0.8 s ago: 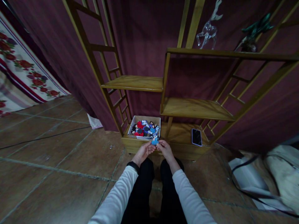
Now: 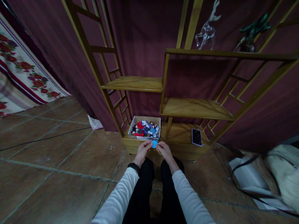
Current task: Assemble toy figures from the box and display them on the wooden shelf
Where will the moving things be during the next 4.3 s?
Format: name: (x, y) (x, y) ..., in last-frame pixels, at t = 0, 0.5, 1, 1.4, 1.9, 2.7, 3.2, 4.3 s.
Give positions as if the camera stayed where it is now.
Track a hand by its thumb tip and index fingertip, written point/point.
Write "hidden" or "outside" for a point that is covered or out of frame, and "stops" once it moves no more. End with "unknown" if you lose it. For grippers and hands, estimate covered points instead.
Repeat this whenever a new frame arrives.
left hand: (153, 144)/(152, 142) (154, 146)/(152, 144) (154, 144)/(154, 143) (155, 146)/(152, 141) (154, 145)/(154, 141) (153, 144)/(152, 145) (153, 144)/(153, 144) (153, 141)/(157, 147)

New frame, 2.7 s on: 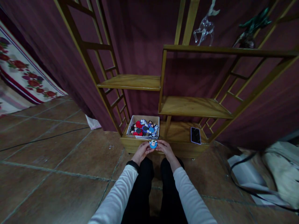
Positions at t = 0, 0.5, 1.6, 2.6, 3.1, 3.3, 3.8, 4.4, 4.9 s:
left hand: (151, 143)/(151, 144) (151, 143)/(152, 143) (152, 140)/(156, 146) (152, 144)/(152, 143) (153, 142)/(153, 147) (154, 143)/(154, 147) (154, 144)/(154, 143) (156, 148)/(155, 143) (157, 149)/(157, 141)

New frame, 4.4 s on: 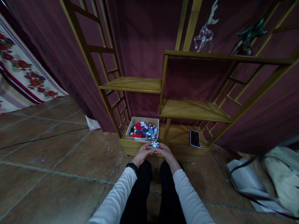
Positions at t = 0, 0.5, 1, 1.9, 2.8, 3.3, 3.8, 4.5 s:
small toy figure with blue round base: (155, 145) (156, 146) (159, 147) (159, 147) (154, 144) (155, 146) (159, 151) (156, 154)
left hand: (155, 150)/(154, 145) (156, 152)/(156, 144) (154, 153)/(157, 144) (154, 153)/(157, 145) (155, 148)/(154, 146) (154, 150)/(154, 146) (159, 158)/(158, 155) (158, 160)/(155, 148)
right hand: (155, 149)/(155, 144) (157, 150)/(156, 143) (159, 151)/(157, 143) (160, 152)/(157, 143) (156, 149)/(156, 144) (157, 151)/(155, 145) (162, 157)/(158, 152) (158, 158)/(157, 150)

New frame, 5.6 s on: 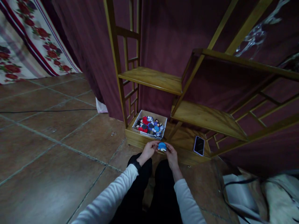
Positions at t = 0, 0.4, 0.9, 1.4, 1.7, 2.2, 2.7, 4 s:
left hand: (159, 146)/(162, 143) (160, 145)/(159, 147) (161, 146)/(159, 148) (161, 149)/(162, 143) (163, 149)/(164, 144) (164, 150)/(164, 144) (163, 152)/(164, 148) (159, 152)/(166, 146)

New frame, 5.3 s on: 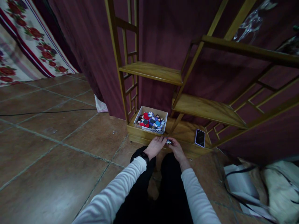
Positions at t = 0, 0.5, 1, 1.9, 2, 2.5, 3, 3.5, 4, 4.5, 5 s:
small toy figure with blue round base: (169, 142) (166, 137) (166, 135) (165, 137) (166, 137) (170, 139) (171, 141) (171, 139) (166, 138) (165, 139) (168, 139)
right hand: (168, 145)/(168, 139) (168, 141)/(167, 137) (167, 142)/(168, 135) (168, 141)/(167, 137) (169, 141)/(168, 137) (170, 143)/(170, 136) (169, 144)/(169, 138) (169, 143)/(169, 138) (170, 141)/(168, 137) (172, 140)/(169, 136) (173, 139)/(170, 136)

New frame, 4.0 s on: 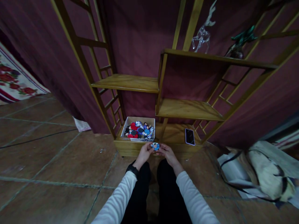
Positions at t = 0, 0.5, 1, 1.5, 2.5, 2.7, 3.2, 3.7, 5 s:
small toy figure with blue round base: (155, 147) (154, 148) (156, 147) (155, 146) (164, 126) (168, 112) (163, 109) (164, 110) (171, 112)
left hand: (156, 149)/(155, 145) (154, 149)/(155, 145) (156, 148)/(156, 144) (158, 150)/(156, 145) (165, 131)/(160, 124) (159, 132)/(156, 127) (147, 144)/(146, 142) (146, 144)/(145, 143) (126, 121)/(126, 120)
right hand: (160, 149)/(158, 145) (161, 148)/(158, 144) (162, 146)/(159, 144) (161, 150)/(159, 145) (168, 127)/(167, 123) (170, 112)/(169, 109) (163, 109)/(164, 107) (163, 110)/(163, 106) (147, 130)/(145, 130)

